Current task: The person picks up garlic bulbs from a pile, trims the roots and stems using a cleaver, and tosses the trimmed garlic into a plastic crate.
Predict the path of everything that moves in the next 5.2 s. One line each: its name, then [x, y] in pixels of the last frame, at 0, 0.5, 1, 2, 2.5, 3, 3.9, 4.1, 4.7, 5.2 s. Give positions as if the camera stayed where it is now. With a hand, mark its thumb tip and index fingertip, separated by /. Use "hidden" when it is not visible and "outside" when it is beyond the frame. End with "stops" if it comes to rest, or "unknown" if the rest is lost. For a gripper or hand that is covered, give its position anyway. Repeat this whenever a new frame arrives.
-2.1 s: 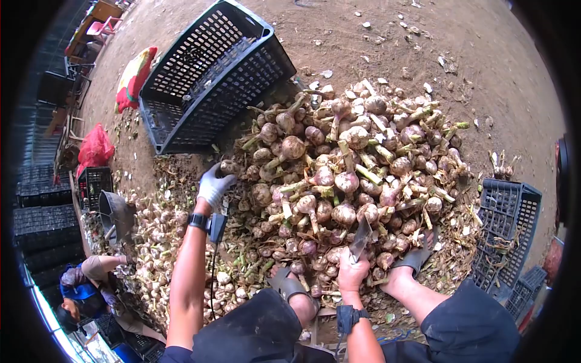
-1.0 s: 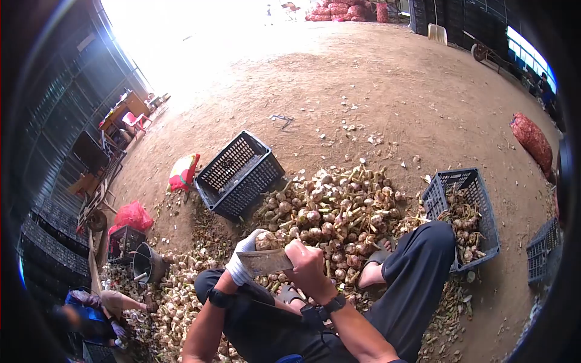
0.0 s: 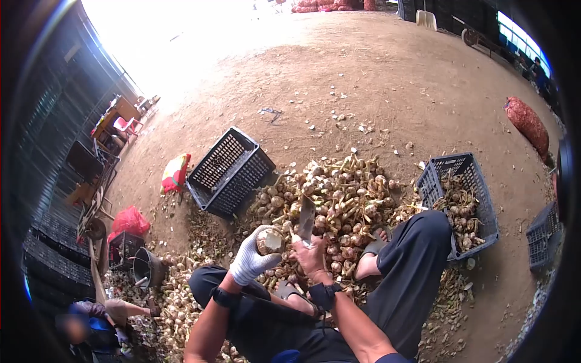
steel cleaver: [307, 221] [316, 214] [278, 246] [314, 233] [293, 230] [298, 214] [263, 256] [264, 259] [281, 254] [306, 224]
garlic bulb: [269, 241] [260, 241] [252, 245] hidden hidden hidden hidden hidden hidden hidden
garlic bulb: hidden hidden hidden hidden hidden [276, 229] [257, 238] [255, 241] [261, 249] [277, 253]
left hand: [281, 254]/[276, 231] [272, 247]/[271, 226] [264, 247]/[263, 242] [186, 293]/[184, 291] [241, 283]/[239, 275] [208, 250]/[203, 230] [272, 256]/[259, 228] [271, 258]/[259, 235] [273, 257]/[264, 243] [292, 264]/[284, 243]
right hand: [293, 238]/[293, 240] [294, 233]/[291, 232] [280, 249]/[286, 251] [313, 234]/[317, 236] [310, 231]/[309, 228] [283, 228]/[283, 230] [277, 254]/[285, 249] [275, 254]/[283, 251] [286, 251]/[292, 249] [307, 237]/[310, 239]

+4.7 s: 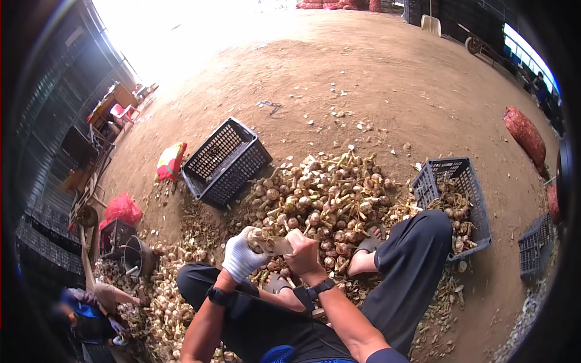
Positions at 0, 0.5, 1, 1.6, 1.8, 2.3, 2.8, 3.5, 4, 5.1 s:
steel cleaver: [277, 246] [303, 217] [309, 207] [278, 240] [299, 253] [316, 231] [308, 213] [290, 210] [263, 236] [301, 236]
garlic bulb: [258, 240] [275, 244] [246, 233] [246, 248] [248, 251] hidden hidden hidden hidden hidden
garlic bulb: hidden hidden hidden hidden hidden hidden hidden [269, 228] [244, 235] [266, 258]
left hand: [269, 248]/[261, 234] [290, 256]/[282, 234] [265, 242]/[246, 210] [255, 243]/[256, 238] [255, 246]/[256, 241] [114, 286]/[117, 258] [163, 255]/[174, 239] [249, 252]/[236, 229] [257, 243]/[246, 223] [278, 266]/[270, 248]
right hand: [282, 243]/[288, 242] [303, 230]/[307, 232] [286, 229]/[283, 228] [281, 246]/[286, 247] [297, 255]/[301, 256] [314, 237]/[317, 239] [305, 222]/[318, 221] [274, 226]/[274, 224] [267, 243]/[277, 240] [304, 240]/[306, 244]

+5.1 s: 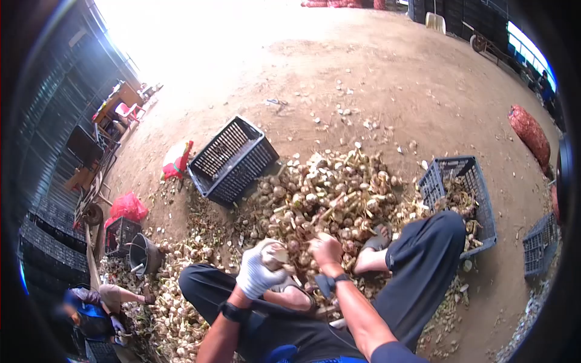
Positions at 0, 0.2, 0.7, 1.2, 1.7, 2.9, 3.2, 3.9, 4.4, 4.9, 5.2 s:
steel cleaver: [309, 233] [320, 214] [309, 209] [282, 241] [294, 260] [327, 202] [341, 192] [293, 218] [251, 260] [261, 256] [307, 226]
garlic bulb: [274, 255] [276, 243] [255, 238] [251, 244] [255, 252] hidden hidden hidden hidden hidden hidden
garlic bulb: hidden hidden hidden hidden hidden hidden [307, 210] [240, 230] [245, 242] [247, 245] [264, 251]
left hand: [286, 263]/[278, 245] [290, 251]/[282, 234] [271, 242]/[263, 222] [259, 240]/[257, 237] [258, 245]/[257, 243] [168, 254]/[177, 236] [223, 244]/[230, 235] [248, 238]/[245, 220] [261, 255]/[246, 234] [269, 257]/[249, 240] [280, 260]/[263, 241]
right hand: [311, 238]/[313, 241] [311, 229]/[312, 233] [287, 230]/[282, 229] [277, 244]/[282, 241] [293, 260]/[297, 261] [325, 209]/[331, 209] [326, 205]/[328, 204] [283, 230]/[290, 231] [268, 254]/[269, 247] [271, 248]/[273, 244] [310, 236]/[312, 239]

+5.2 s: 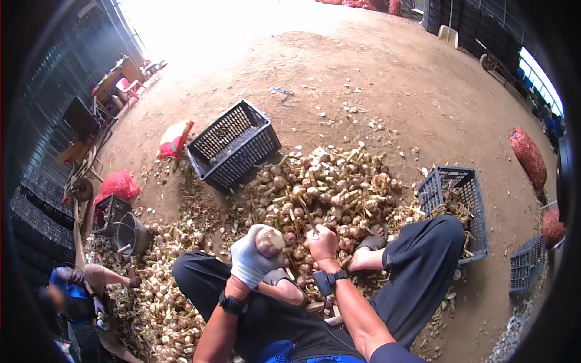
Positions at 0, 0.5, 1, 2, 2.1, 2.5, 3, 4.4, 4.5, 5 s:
steel cleaver: [309, 219] [299, 211] [317, 197] [312, 233] [326, 223] [323, 195] [328, 192] [258, 253] [259, 251] [280, 243]
garlic bulb: [270, 241] [269, 223] [256, 236] [183, 230] hidden hidden hidden hidden hidden hidden
left hand: [285, 252]/[270, 230] [283, 236]/[272, 212] [268, 238]/[265, 223] [167, 237]/[177, 224] [116, 265]/[119, 236] [129, 265]/[132, 229] [176, 237]/[189, 216] [266, 245]/[255, 226] [268, 246]/[255, 228] [279, 243]/[265, 231]
right hand: [311, 229]/[312, 233] [285, 232]/[284, 234] [292, 221]/[291, 220] [309, 235]/[314, 239] [323, 224]/[327, 227] [335, 199]/[336, 198] [327, 198]/[332, 197] [273, 245]/[276, 241] [274, 244]/[277, 240] [292, 238]/[292, 234]

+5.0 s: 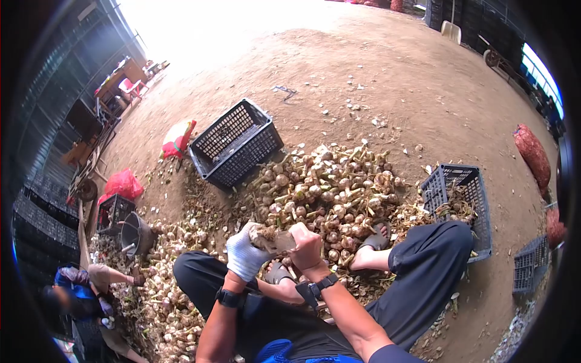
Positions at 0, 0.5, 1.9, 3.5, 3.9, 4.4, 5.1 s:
steel cleaver: [281, 242] [310, 213] [298, 248] [316, 206] [304, 210] [256, 250] [311, 224]
garlic bulb: [261, 236] [276, 231] [254, 238] hidden hidden hidden hidden
garlic bulb: hidden hidden hidden [275, 224] [255, 222] [255, 234] [263, 244]
left hand: [278, 243]/[264, 230] [290, 237]/[278, 220] [239, 233]/[246, 228] [277, 234]/[280, 224] [256, 235]/[253, 210] [271, 250]/[260, 228] [277, 250]/[270, 244]
right hand: [292, 237]/[292, 234] [292, 230]/[291, 232] [295, 250]/[299, 252] [293, 229]/[288, 230] [287, 226]/[290, 227] [271, 246]/[277, 239] [309, 228]/[313, 231]

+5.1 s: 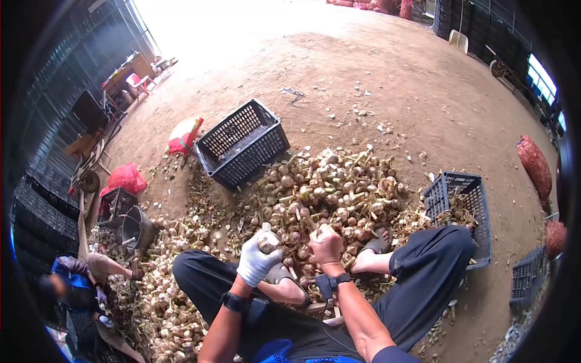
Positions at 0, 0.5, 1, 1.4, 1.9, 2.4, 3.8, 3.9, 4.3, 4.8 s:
steel cleaver: [313, 225] [302, 212] [307, 210] [295, 224] [288, 240] [326, 218] [306, 193] [299, 195] [276, 231] [264, 251]
garlic bulb: [267, 241] [263, 232] [260, 234] [256, 237] [257, 242] hidden hidden hidden hidden hidden
garlic bulb: hidden hidden hidden hidden hidden hidden [278, 219] [273, 225] [261, 224] [260, 233]
left hand: [280, 248]/[274, 242] [280, 237]/[274, 218] [273, 234]/[270, 226] [265, 231]/[267, 231] [265, 236]/[269, 239] [140, 252]/[145, 227] [275, 241]/[258, 212] [282, 241]/[265, 210] [275, 239]/[263, 215] [276, 249]/[267, 226]
right hand: [311, 229]/[316, 231] [281, 231]/[278, 235] [286, 228]/[286, 231] [286, 232]/[288, 231] [293, 250]/[297, 250] [321, 231]/[326, 234] [287, 213]/[287, 215] [283, 217]/[283, 221] [280, 237]/[293, 230] [273, 247]/[281, 239]

